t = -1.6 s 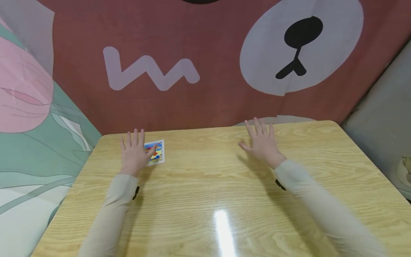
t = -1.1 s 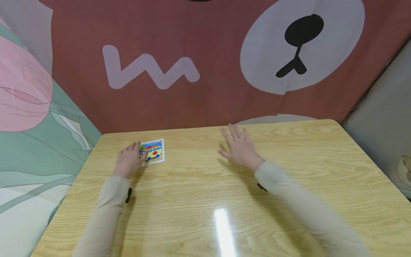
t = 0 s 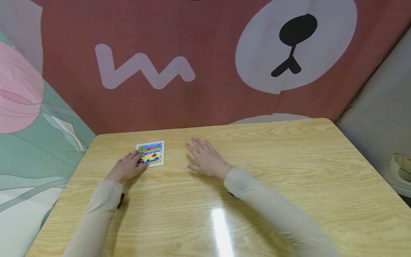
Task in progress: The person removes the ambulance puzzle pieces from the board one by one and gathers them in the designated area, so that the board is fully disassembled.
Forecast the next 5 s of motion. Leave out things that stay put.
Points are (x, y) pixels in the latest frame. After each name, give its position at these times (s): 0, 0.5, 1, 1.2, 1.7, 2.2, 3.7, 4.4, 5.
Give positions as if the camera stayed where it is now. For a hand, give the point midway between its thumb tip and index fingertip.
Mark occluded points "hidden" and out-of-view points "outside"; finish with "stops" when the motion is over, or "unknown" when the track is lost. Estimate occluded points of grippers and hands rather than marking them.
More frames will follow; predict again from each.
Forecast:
white ambulance puzzle board: (150, 154) (157, 157) (164, 160) (167, 161) (171, 161) (180, 162) (197, 166) (204, 167) (210, 168)
green corner puzzle piece: (141, 148) (149, 150) (156, 151) (158, 153) (162, 152) (171, 153) (189, 157) (195, 158) (200, 159)
blue puzzle piece with red spot: (150, 147) (157, 150) (165, 151) (167, 153) (171, 153) (180, 153) (198, 157) (204, 158) (209, 159)
blue and orange corner puzzle piece: (158, 146) (166, 148) (173, 151) (176, 152) (180, 152) (187, 153) hidden hidden (217, 158)
left hand: (147, 159) (153, 160) (158, 162) (161, 162) (166, 162) (174, 164) (191, 164) unknown
right hand: (188, 155) (177, 159) (172, 166) (172, 168) (176, 169) (186, 168) unknown

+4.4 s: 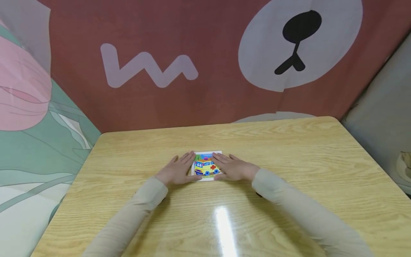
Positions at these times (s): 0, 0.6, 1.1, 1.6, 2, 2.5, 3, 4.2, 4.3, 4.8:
white ambulance puzzle board: (207, 165) (212, 166) (216, 166) stops
green corner puzzle piece: (198, 156) (203, 157) (206, 158) stops

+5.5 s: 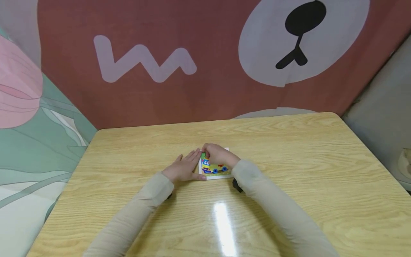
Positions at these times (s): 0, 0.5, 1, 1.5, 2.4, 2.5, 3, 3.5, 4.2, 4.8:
green corner puzzle piece: (205, 155) (206, 154) (205, 154) (205, 154) (206, 154) (206, 154) (206, 154) (211, 151) (234, 138) (250, 136)
right hand: (207, 158) (206, 158) (206, 158) (206, 157) (207, 157) (207, 157) (207, 153) (213, 148) (237, 135) (255, 134)

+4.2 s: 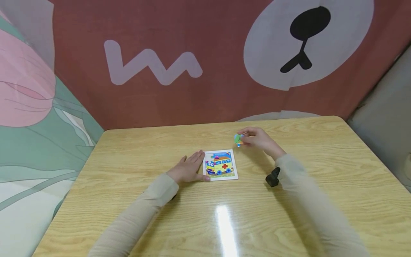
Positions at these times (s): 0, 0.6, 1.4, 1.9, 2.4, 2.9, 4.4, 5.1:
green corner puzzle piece: (238, 140) (254, 138) (260, 142) stops
right hand: (241, 137) (258, 136) (263, 139) (265, 140) (266, 140) (263, 140) (219, 159) (218, 158)

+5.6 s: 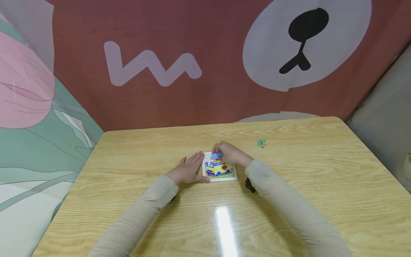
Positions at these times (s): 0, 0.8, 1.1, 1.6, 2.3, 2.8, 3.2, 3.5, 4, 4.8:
blue puzzle piece with red spot: (216, 156) (217, 156) (217, 156) (218, 156) (224, 149) (247, 140) (265, 137) (270, 138) (273, 141) (274, 142)
right hand: (218, 159) (218, 159) (218, 159) (217, 158) (229, 148) (252, 138) (270, 134) (275, 136) (281, 138) (281, 140)

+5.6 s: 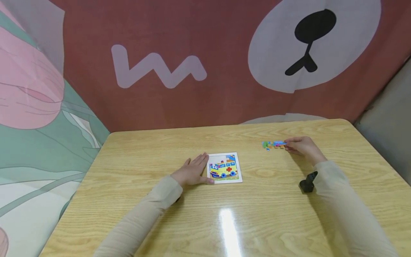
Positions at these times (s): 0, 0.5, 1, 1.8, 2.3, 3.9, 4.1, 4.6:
right hand: (288, 142) (288, 142) (288, 142) (278, 138) (253, 145) (231, 160) stops

